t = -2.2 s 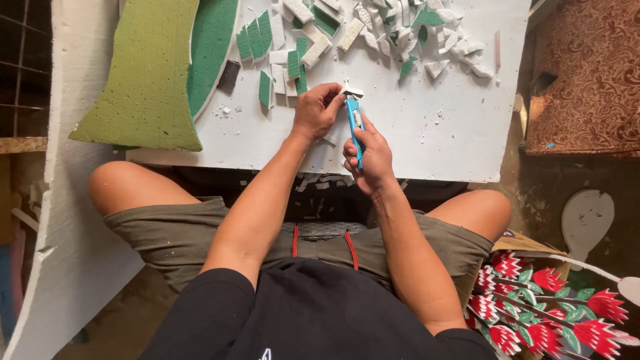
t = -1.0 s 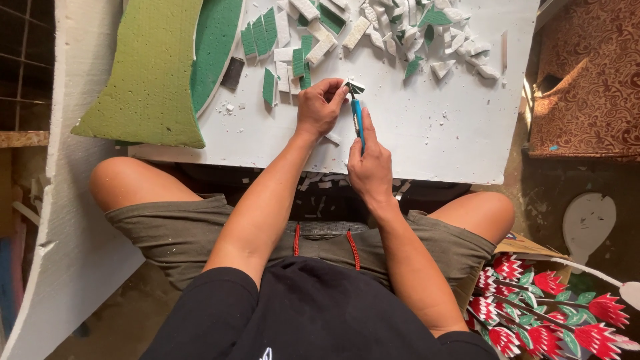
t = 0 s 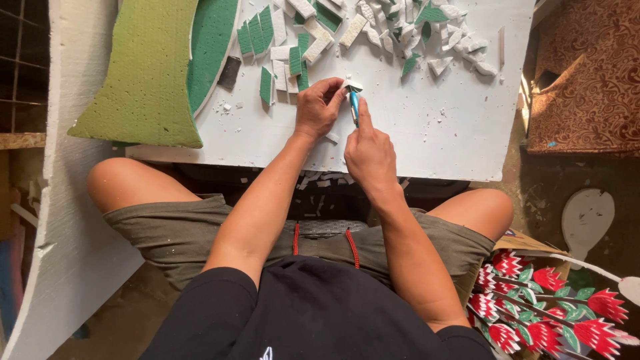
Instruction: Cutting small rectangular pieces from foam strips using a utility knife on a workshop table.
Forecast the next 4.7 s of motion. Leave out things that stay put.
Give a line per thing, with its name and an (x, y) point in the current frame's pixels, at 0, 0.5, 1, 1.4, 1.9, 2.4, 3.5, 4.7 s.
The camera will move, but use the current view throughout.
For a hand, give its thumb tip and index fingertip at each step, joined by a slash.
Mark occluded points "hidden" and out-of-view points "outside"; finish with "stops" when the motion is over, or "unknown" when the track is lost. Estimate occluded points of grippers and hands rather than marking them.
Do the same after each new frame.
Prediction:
blue utility knife: (355, 106) (368, 75) (401, 113) (425, 103) (423, 104) (422, 104) (380, 112) (364, 112)
green and white foam block: (353, 31) (353, 31) (353, 31) (353, 31) hidden hidden (350, 87) (347, 84)
left hand: (345, 87)/(345, 85) (348, 90)/(348, 86) (344, 80)/(344, 79) (343, 80)/(345, 79) (383, 33)/(372, 20) (346, 42)/(348, 36) (345, 87)/(346, 78) (346, 90)/(352, 76)
right hand: (359, 134)/(360, 99) (360, 91)/(365, 72) (390, 122)/(395, 110) (416, 111)/(426, 103) (416, 113)/(426, 103) (416, 113)/(427, 103) (375, 127)/(375, 115) (367, 134)/(368, 106)

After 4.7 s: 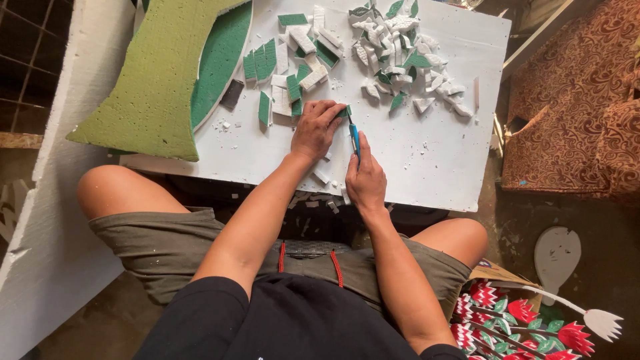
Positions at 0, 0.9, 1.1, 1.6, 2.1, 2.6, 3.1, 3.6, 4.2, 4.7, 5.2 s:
blue utility knife: (355, 138) (377, 190) (399, 180) (356, 147) (368, 145) (359, 141) (366, 143) (365, 145) (356, 144) (354, 140) (358, 178)
green and white foam block: (341, 112) (342, 112) (338, 118) (326, 134) (347, 112) (346, 111) (344, 112) stops
left hand: (339, 117)/(345, 105) (341, 120)/(344, 96) (346, 124)/(358, 106) (332, 144)/(328, 126) (348, 110)/(348, 103) (347, 103)/(347, 104) (341, 109)/(344, 89) (343, 111)/(344, 98) (347, 113)/(350, 108) stops
right hand: (357, 158)/(359, 133) (373, 205)/(381, 181) (393, 194)/(392, 187) (346, 160)/(341, 154) (366, 167)/(373, 139) (360, 160)/(365, 132) (364, 161)/(371, 134) (363, 162)/(373, 137) (353, 164)/(363, 136) (353, 166)/(361, 137) (356, 197)/(362, 171)

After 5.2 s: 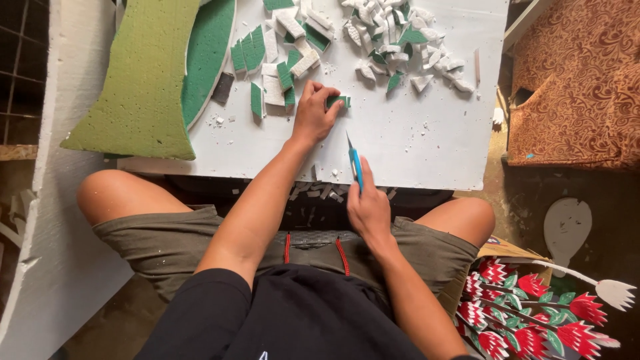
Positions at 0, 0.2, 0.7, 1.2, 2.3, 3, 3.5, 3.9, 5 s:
blue utility knife: (356, 166) (377, 132) (378, 111) (360, 110) (354, 130) (355, 129) (352, 118) stops
left hand: (339, 101)/(338, 94) (338, 104)/(339, 96) (327, 99)/(327, 83) (345, 92)/(340, 81) (342, 97)/(345, 84) (343, 100)/(341, 85) stops
right hand: (355, 185)/(359, 159) (370, 149)/(369, 138) (372, 130)/(370, 118) (357, 127)/(353, 113) (355, 146)/(359, 117) stops

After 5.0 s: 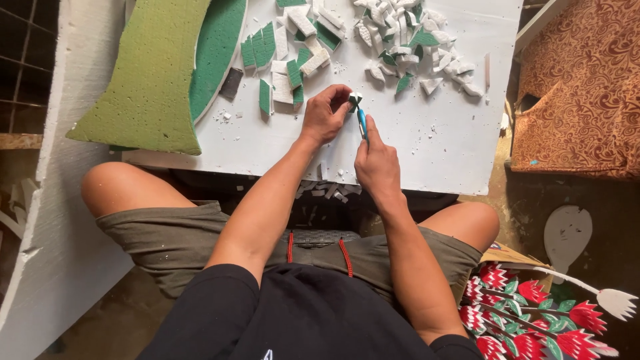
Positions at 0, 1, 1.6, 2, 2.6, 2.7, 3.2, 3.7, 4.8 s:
blue utility knife: (362, 123) (362, 131) (359, 133) (364, 134) (368, 131) (367, 131) (364, 131) (362, 128) (379, 131)
green and white foam block: (354, 102) (353, 101) (352, 102) (349, 99) (345, 96) (346, 97) (345, 97) (345, 98) (340, 94)
right hand: (366, 146)/(367, 118) (362, 149)/(365, 122) (359, 149)/(362, 126) (363, 152)/(367, 127) (367, 148)/(375, 124) (367, 145)/(373, 123) (365, 144)/(369, 124) (362, 140)/(365, 121) (367, 142)/(373, 130)

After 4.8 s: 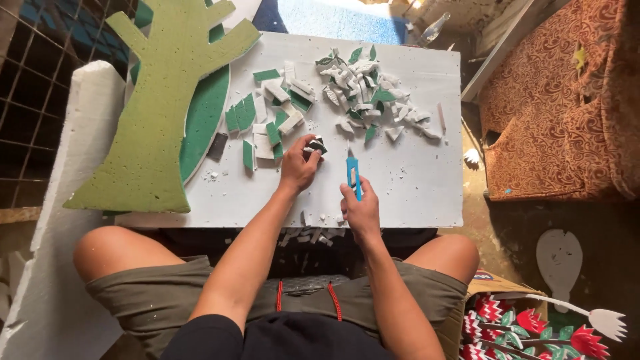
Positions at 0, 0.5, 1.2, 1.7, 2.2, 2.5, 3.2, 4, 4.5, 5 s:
blue utility knife: (353, 175) (345, 146) (347, 145) (352, 145) (352, 145) (367, 150) (337, 180) (333, 174) (344, 181) (343, 171)
green and white foam block: (316, 146) (324, 152) (325, 153) (324, 155) (324, 156) (321, 154) stops
left hand: (318, 152)/(318, 138) (323, 158)/(329, 140) (324, 156)/(329, 138) (322, 156)/(328, 137) (323, 160)/(331, 146) (320, 157)/(326, 145) (319, 156)/(324, 146) (321, 157)/(325, 148) (322, 156)/(323, 146) (322, 152)/(321, 138)
right hand: (343, 186)/(348, 175) (330, 158)/(339, 147) (331, 158)/(342, 148) (335, 156)/(344, 146) (335, 159)/(347, 146) (347, 163)/(360, 152) (340, 198)/(341, 172) (336, 194)/(337, 169) (342, 193)/(346, 175) (339, 183)/(346, 165)

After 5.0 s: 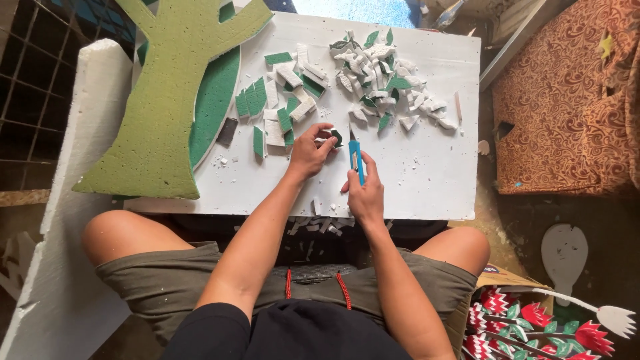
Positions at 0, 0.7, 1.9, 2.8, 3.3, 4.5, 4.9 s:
blue utility knife: (356, 159) (348, 166) (345, 166) (344, 165) (344, 159) (349, 160) (349, 162)
right hand: (352, 171)/(359, 153) (345, 181)/(350, 156) (344, 185)/(349, 155) (342, 186)/(348, 156) (344, 181)/(348, 151) (349, 166)/(354, 149) (350, 169)/(353, 152)

